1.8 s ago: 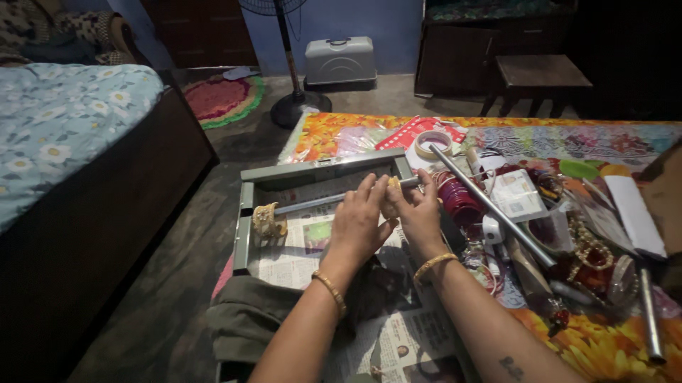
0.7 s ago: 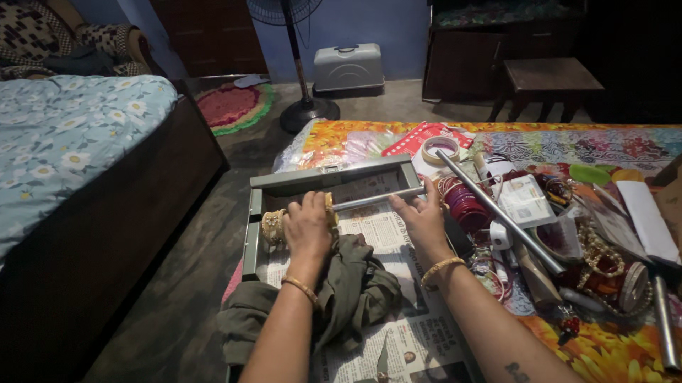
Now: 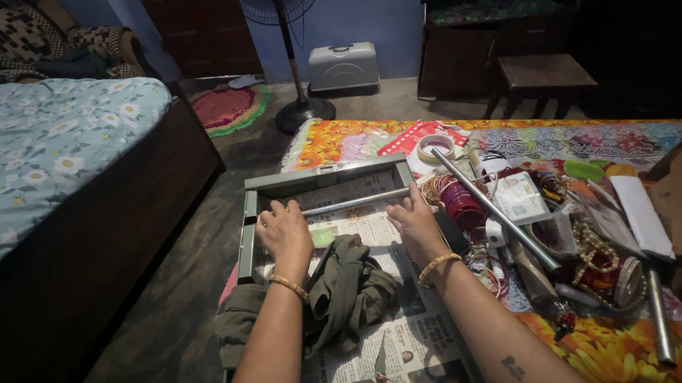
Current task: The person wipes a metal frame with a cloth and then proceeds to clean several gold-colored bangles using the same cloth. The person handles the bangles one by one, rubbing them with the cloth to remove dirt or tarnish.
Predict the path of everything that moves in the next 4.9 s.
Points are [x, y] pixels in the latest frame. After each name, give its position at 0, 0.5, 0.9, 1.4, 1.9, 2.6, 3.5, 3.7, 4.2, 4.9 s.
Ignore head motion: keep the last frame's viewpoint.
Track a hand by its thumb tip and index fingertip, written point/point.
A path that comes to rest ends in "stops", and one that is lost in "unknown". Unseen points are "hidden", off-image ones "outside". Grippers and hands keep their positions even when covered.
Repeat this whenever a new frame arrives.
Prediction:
olive green cloth: [325, 298] [325, 298] [310, 304] [303, 305] [300, 305] [297, 308] [299, 303] [301, 305] [346, 287] [364, 283]
black bangle stack: [449, 230] [449, 230] [448, 226] [447, 222] [446, 219] [444, 216] [382, 226] [380, 240] [373, 230] [376, 241]
left hand: [298, 221]/[293, 212] [316, 222]/[314, 204] [376, 254]/[365, 235] [374, 304]/[370, 265] [364, 293]/[368, 266] [361, 276]/[366, 264] [354, 234]/[354, 206] [363, 242]/[367, 214] [344, 230]/[338, 215] [342, 227]/[333, 214]
right hand: [390, 209]/[409, 182] [380, 219]/[401, 186] [378, 220]/[393, 188] [417, 197]/[411, 184] [437, 224]/[449, 209] [441, 221]/[454, 207] [387, 209]/[379, 197] [383, 214]/[367, 210] [374, 218]/[372, 216] [381, 226]/[366, 229]

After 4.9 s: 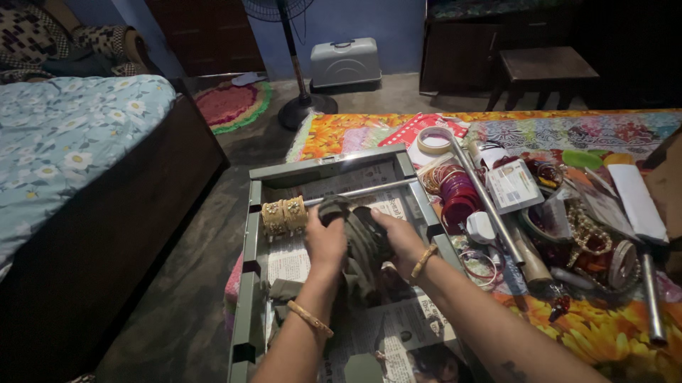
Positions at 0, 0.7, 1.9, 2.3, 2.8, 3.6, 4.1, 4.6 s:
olive green cloth: [357, 261] [341, 262] [355, 299] stops
black bangle stack: [371, 226] [370, 249] [370, 221] [364, 214] [305, 174] [292, 186] [298, 195] hidden
left hand: [338, 214]/[329, 202] [328, 218]/[323, 206] [361, 242]/[349, 206] [374, 230]/[351, 204] [305, 189]/[293, 160] [280, 193]/[282, 176] [285, 193]/[288, 190] [335, 185]/[321, 197]
right hand: [376, 212]/[362, 216] [354, 224]/[340, 238] [375, 212]/[379, 199] [373, 216]/[370, 199] [346, 235]/[347, 207] [335, 261]/[333, 223] stops

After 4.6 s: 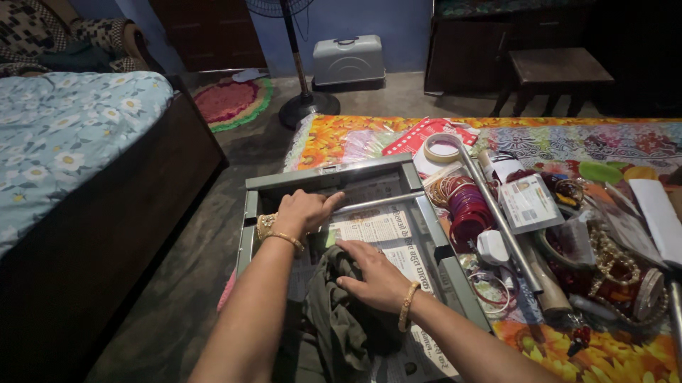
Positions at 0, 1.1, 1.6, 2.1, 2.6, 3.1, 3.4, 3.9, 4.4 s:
olive green cloth: [341, 317] [349, 325] [359, 323] stops
red bangle stack: [470, 226] [470, 226] hidden hidden hidden [454, 224] [453, 222] [456, 222] [461, 212]
left hand: [341, 197]/[325, 207] [361, 267]/[358, 235] [373, 281]/[369, 251] stops
right hand: [341, 282]/[339, 241] [367, 243]/[370, 224] [429, 204]/[455, 188] [424, 207]/[424, 206] [434, 208]/[444, 201] [453, 211]/[456, 200] [454, 211]/[465, 203] [459, 206]/[472, 201] [473, 192]/[492, 185]

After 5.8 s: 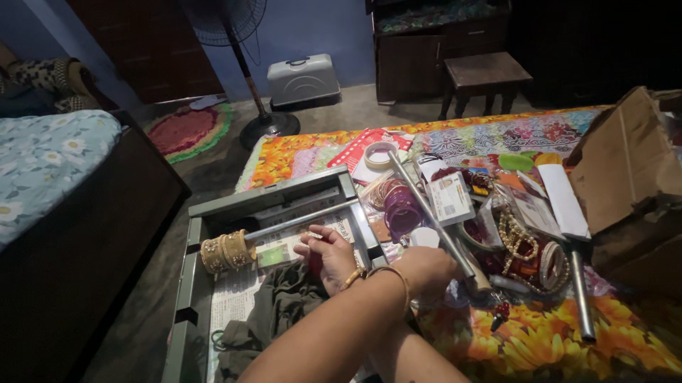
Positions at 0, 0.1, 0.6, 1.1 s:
left hand: [439, 284]/[455, 283] [444, 279]/[447, 283] [434, 257]/[435, 261] [336, 223]/[337, 216]
right hand: [310, 239]/[313, 229] [311, 240]/[312, 229] [312, 241]/[313, 231] [328, 224]/[311, 223]

